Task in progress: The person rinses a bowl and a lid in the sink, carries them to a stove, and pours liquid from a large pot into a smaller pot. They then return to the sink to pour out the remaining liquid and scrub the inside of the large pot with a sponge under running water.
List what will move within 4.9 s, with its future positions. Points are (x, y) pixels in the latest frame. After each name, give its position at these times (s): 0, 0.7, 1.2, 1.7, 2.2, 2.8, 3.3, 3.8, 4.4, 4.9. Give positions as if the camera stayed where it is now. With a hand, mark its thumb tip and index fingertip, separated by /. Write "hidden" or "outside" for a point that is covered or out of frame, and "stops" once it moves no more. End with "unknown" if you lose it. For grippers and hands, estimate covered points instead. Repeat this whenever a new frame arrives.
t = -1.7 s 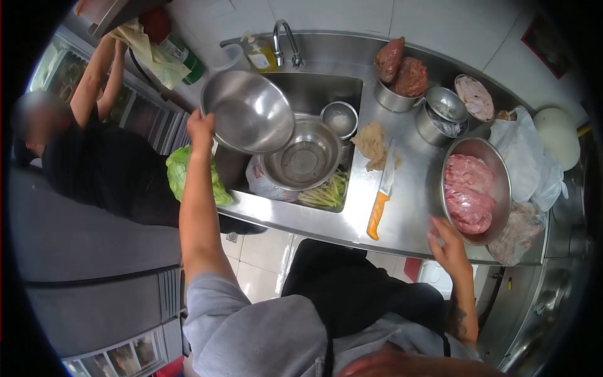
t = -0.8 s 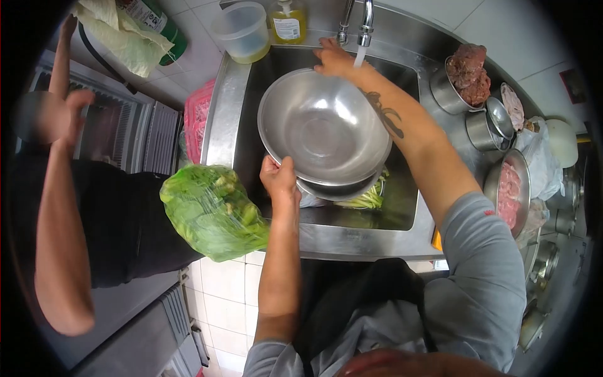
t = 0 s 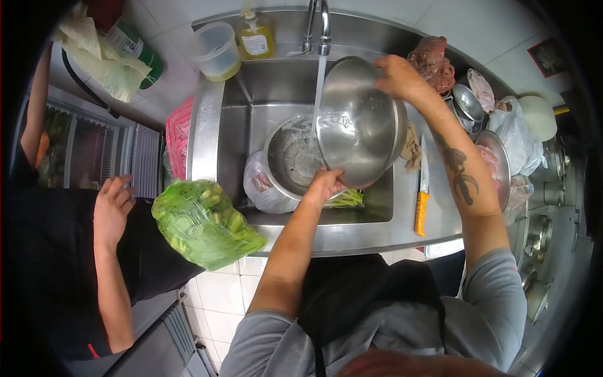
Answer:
large steel mixing bowl: (360, 123) (331, 141) (320, 147) (315, 148) (311, 151) (294, 125) (351, 115) (314, 133) (333, 128) (328, 121)
left hand: (338, 165)/(337, 164) (282, 149)/(282, 145) (279, 172)/(275, 165) (278, 177)/(274, 175) (279, 180)/(276, 180) (254, 157)/(251, 156) (348, 140)/(345, 145) (258, 124)/(253, 130) (291, 146)/(285, 149) (267, 130)/(273, 133)
right hand: (380, 79)/(377, 64) (373, 119)/(372, 107) (321, 128)/(322, 126) (334, 130)/(340, 130) (291, 116)/(283, 117) (349, 108)/(346, 105) (351, 133)/(339, 121) (363, 130)/(365, 125) (268, 95)/(266, 82) (372, 89)/(368, 87)

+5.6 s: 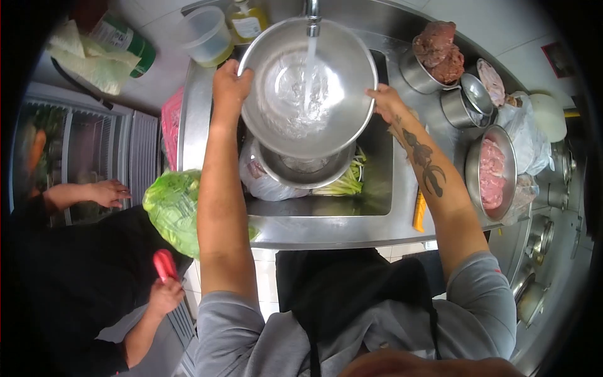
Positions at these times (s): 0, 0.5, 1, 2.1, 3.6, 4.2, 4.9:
large steel mixing bowl: (307, 89) (307, 102) (318, 138) (323, 105) (346, 107) (437, 93) (549, 199)
chrome faucet handle: (294, 33) (294, 33) (294, 33) (294, 33) (294, 33) (294, 33) (289, 22)
left hand: (250, 75)/(246, 81) (267, 113)/(260, 120) (274, 158)/(271, 154) (276, 140)/(274, 135) (277, 109)/(283, 119) (327, 71)/(334, 72) (308, 32)/(299, 27)
right hand: (366, 90)/(365, 91) (313, 124)/(311, 119) (295, 90)/(290, 90) (386, 83)/(383, 76) (407, 92)/(414, 91) (491, 126)/(500, 124) (539, 208)/(541, 219)

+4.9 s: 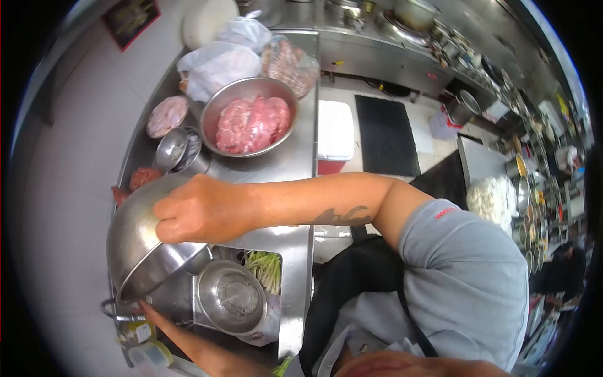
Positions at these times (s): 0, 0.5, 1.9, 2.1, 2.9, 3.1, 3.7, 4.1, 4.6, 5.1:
large steel mixing bowl: (158, 240) (244, 104) (427, 23) (429, 21) outside outside (316, 3) (309, 2) stops
large steel pot lid: hidden hidden outside outside outside outside outside outside outside (313, 1)
perforated steel skimmer: hidden hidden (370, 6) (370, 6) (353, 10) stops
left hand: (143, 296)/(141, 298) (238, 215)/(219, 212) (386, 67)/(382, 60) (376, 62)/(371, 60) (370, 25)/(363, 26) (375, 26)/(372, 28) outside outside outside outside
right hand: (179, 234)/(186, 229) (351, 83)/(367, 81) (448, 36)/(450, 34) (449, 31)/(451, 30) outside outside (335, 3)/(337, 3) (332, 1)/(332, 3) outside (359, 11)/(357, 12)

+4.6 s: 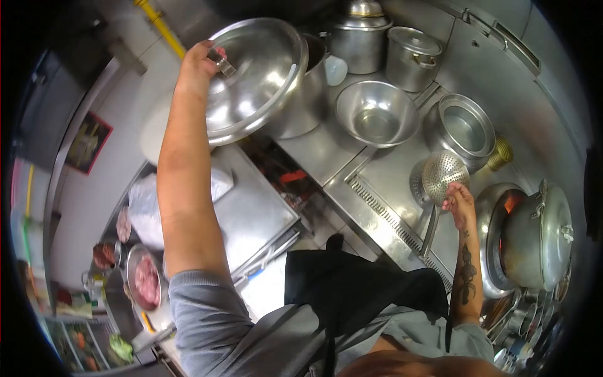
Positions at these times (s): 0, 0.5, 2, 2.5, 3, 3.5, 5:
large steel pot lid: (243, 80) (174, 254) (123, 330) (122, 307) (125, 310) (129, 308) (126, 304)
left hand: (212, 42)/(212, 45) (127, 235)/(128, 235) (108, 330)/(109, 329) (111, 307)/(111, 306) (115, 311)/(116, 310) (119, 309)/(120, 309) (117, 306)/(118, 306)
right hand: (452, 188)/(450, 185) (391, 234)/(389, 229) (108, 326)/(106, 322) (99, 299)/(96, 293) (105, 288)/(101, 281) (104, 298)/(106, 298) (104, 294)/(106, 294)

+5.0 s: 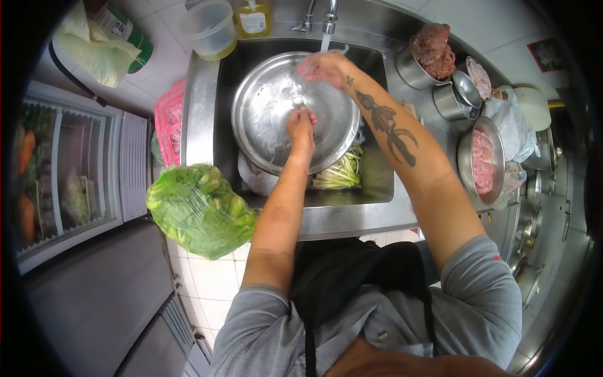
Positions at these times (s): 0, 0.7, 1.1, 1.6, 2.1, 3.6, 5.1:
large steel pot lid: (296, 114) (293, 111) (291, 132) (305, 119) (300, 129) (468, 152) (487, 165)
chrome faucet handle: (300, 28) (300, 28) (300, 28) (300, 27) (313, 26) hidden hidden
left hand: (306, 108)/(311, 112) (303, 104)/(307, 106) (303, 117)/(306, 120) (306, 114)/(311, 115) (302, 118)/(305, 124) (514, 175)/(511, 176) (536, 200)/(541, 191)
right hand: (307, 58)/(302, 62) (312, 69)/(314, 72) (302, 58)/(298, 63) (295, 38)/(295, 21) (311, 22)/(308, 19) (483, 298)/(486, 293) (514, 263)/(513, 263)

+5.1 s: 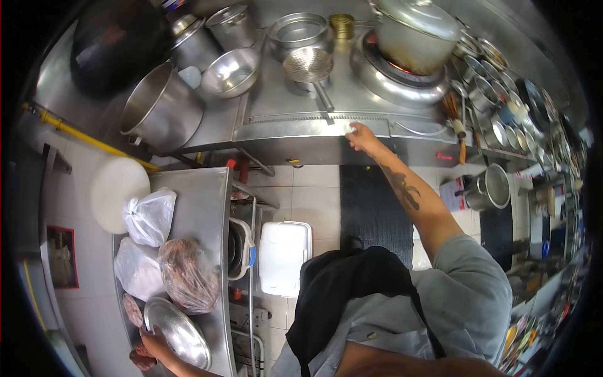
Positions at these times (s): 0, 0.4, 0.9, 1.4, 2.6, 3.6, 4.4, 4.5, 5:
small steel bowl with sauce residue: hidden hidden hidden (157, 105) (157, 105) (169, 106) (142, 94) (133, 96) (115, 190)
left hand: (154, 326)/(141, 326) (166, 255)/(164, 251) (186, 133)/(180, 135) (127, 133)/(125, 147) (131, 133)/(127, 132) (164, 112)/(163, 114) (135, 105)/(136, 108) (130, 109)/(131, 111) (125, 212)/(126, 210)
right hand: (346, 136)/(351, 128) (325, 110)/(330, 102) (326, 82)/(325, 74) (239, 71)/(236, 65) (173, 73)/(175, 74) (231, 64)/(229, 61) (276, 51)/(272, 46) (278, 48)/(275, 45) (273, 49)/(269, 47)

